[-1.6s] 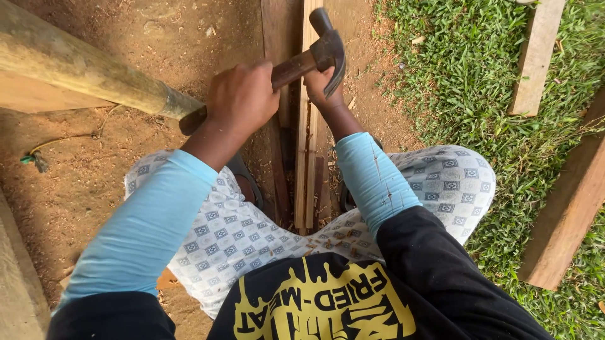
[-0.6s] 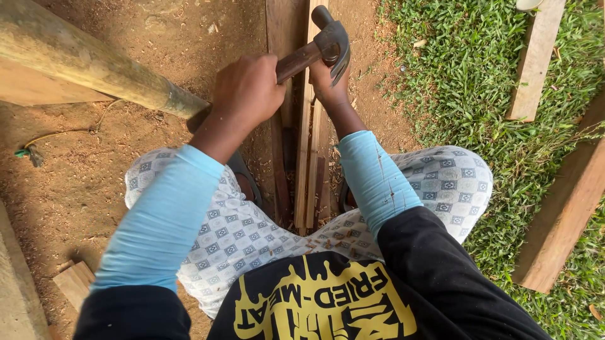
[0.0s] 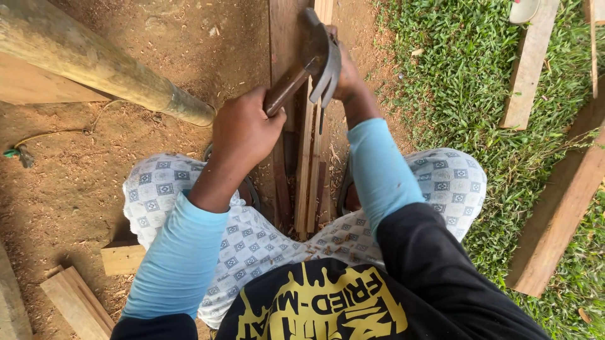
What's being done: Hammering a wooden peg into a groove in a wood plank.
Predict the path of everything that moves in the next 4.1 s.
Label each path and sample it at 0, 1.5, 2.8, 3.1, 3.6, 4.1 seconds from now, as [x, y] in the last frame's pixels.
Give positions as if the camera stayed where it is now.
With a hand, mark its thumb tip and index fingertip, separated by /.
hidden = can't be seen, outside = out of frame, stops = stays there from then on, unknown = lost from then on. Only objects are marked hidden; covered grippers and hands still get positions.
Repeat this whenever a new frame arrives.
claw hammer with wooden handle: [286, 89] [288, 95] [297, 47] [295, 47] [294, 13] [289, 16]
narrow chisel with dark red-brown handle: [324, 106] [340, 50] [334, 60] [333, 60] stops
left hand: [282, 108]/[277, 106] [283, 116]/[276, 109] [285, 64]/[275, 64] [295, 47]/[286, 36] [294, 25]/[290, 11] [288, 28]/[282, 17]
right hand: [319, 42]/[320, 42] [324, 42]/[328, 48] [317, 47]/[322, 52] [315, 49]/[318, 53] [313, 49]/[319, 57] [311, 52]/[317, 59]

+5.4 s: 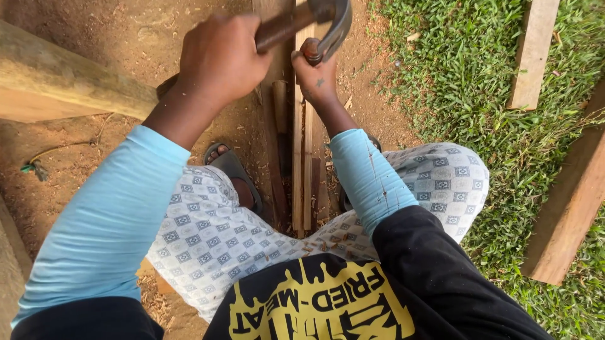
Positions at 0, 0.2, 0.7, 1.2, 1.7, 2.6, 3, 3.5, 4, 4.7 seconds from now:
claw hammer with wooden handle: [271, 33] [276, 58] [278, 51] [267, 87] [274, 92] [281, 96] [281, 91] [287, 56] [279, 59] [268, 15]
narrow chisel with dark red-brown handle: [312, 58] [316, 57] [326, 55] [337, 53] [334, 45] [332, 45] [331, 45] hidden hidden [316, 52]
left hand: [267, 56]/[258, 53] [262, 78]/[255, 70] [263, 72]/[259, 67] [265, 110]/[258, 110] [270, 112]/[263, 112] [277, 118]/[268, 113] [276, 109]/[267, 107] [277, 69]/[267, 68] [269, 76]/[259, 73] [269, 45]/[258, 41]
right hand: [296, 54]/[301, 55] [297, 54]/[298, 51] [300, 50]/[305, 48] [330, 30]/[337, 42] [319, 38]/[324, 38] [313, 39]/[319, 45] [308, 37]/[311, 46] [303, 47]/[306, 53] [297, 50]/[301, 47] [297, 49]/[304, 55]

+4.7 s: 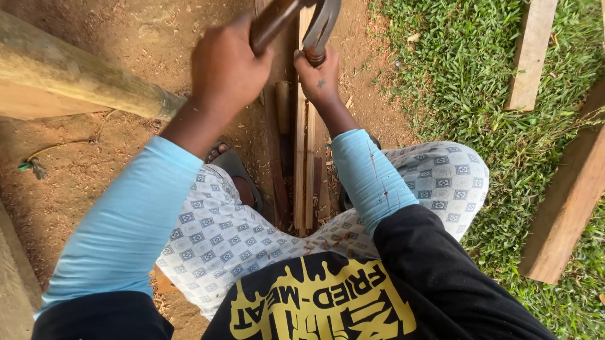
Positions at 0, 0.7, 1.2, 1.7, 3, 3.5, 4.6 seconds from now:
claw hammer with wooden handle: [269, 24] [278, 67] [276, 105] [265, 96] [277, 89] [284, 56] [277, 33]
narrow chisel with dark red-brown handle: [315, 59] [317, 53] [319, 48] [332, 56] [329, 49] hidden [316, 62]
left hand: [271, 52]/[260, 48] [266, 81]/[259, 80] [271, 121]/[267, 118] [265, 114]/[259, 115] [271, 107]/[263, 108] [272, 69]/[265, 68] [275, 58]/[266, 55]
right hand: [297, 57]/[303, 63] [299, 59]/[303, 58] [308, 40]/[306, 46] [318, 40]/[323, 50] [306, 46]/[311, 50] [301, 53]/[304, 53] [300, 55]/[302, 56]

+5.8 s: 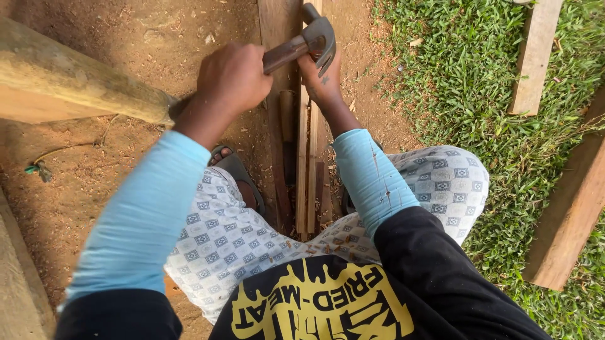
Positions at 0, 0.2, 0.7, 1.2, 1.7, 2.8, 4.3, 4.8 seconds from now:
claw hammer with wooden handle: [276, 58] [280, 73] [274, 91] [276, 96] [282, 97] [270, 63] [275, 68] [263, 98]
narrow chisel with dark red-brown handle: [315, 78] [314, 81] [336, 42] [334, 46] [331, 48] [315, 70] hidden [334, 80]
left hand: [266, 72]/[261, 72] [273, 100]/[270, 99] [271, 112]/[265, 112] [272, 116]/[265, 113] [276, 116]/[270, 112] [258, 76]/[250, 73] [265, 78]/[257, 71] [263, 120]/[256, 117]
right hand: [298, 53]/[300, 49] [303, 38]/[307, 33] [317, 41]/[318, 43] [315, 41]/[323, 41] [311, 41]/[315, 49] [299, 62]/[305, 64] [300, 60]/[305, 63] [320, 60]/[325, 65]

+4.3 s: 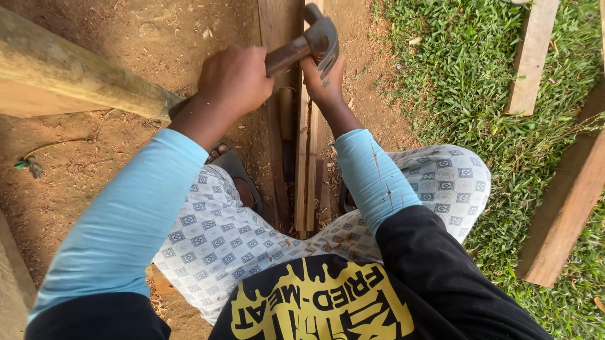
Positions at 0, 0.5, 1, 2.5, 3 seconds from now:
claw hammer with wooden handle: [278, 59] [267, 90] [238, 98] [197, 95] [196, 99]
narrow chisel with dark red-brown handle: hidden [337, 73] [317, 93] [311, 197] [330, 84]
left hand: [268, 69]/[260, 62] [266, 112]/[259, 109] [258, 108]/[248, 117] [228, 94]/[217, 109] [229, 110]/[217, 118]
right hand: [303, 52]/[308, 56] [323, 53]/[328, 58] [299, 95]/[310, 99] [322, 203]/[308, 166] [309, 52]/[320, 69]

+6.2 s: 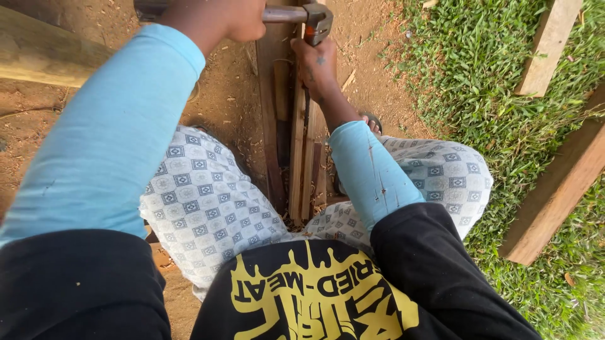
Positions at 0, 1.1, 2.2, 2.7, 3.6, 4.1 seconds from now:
claw hammer with wooden handle: [269, 14] [236, 54] [220, 62] [191, 42] stops
narrow chisel with dark red-brown handle: [310, 45] [349, 190] [349, 135] [269, 54] [278, 71] [277, 88]
wide chisel with light wooden handle: [283, 115] [283, 115] [283, 115] [290, 116] [299, 116] [305, 86]
left hand: [256, 23]/[254, 13] [234, 68]/[222, 66] [221, 80]/[207, 83] [204, 68]/[191, 79] [206, 70]/[190, 77] [205, 74]/[191, 81]
right hand: [294, 36]/[296, 39] [331, 168]/[337, 169] [351, 100]/[361, 95] [269, 45]/[281, 6] [290, 76]/[300, 40] [300, 53]/[325, 0]

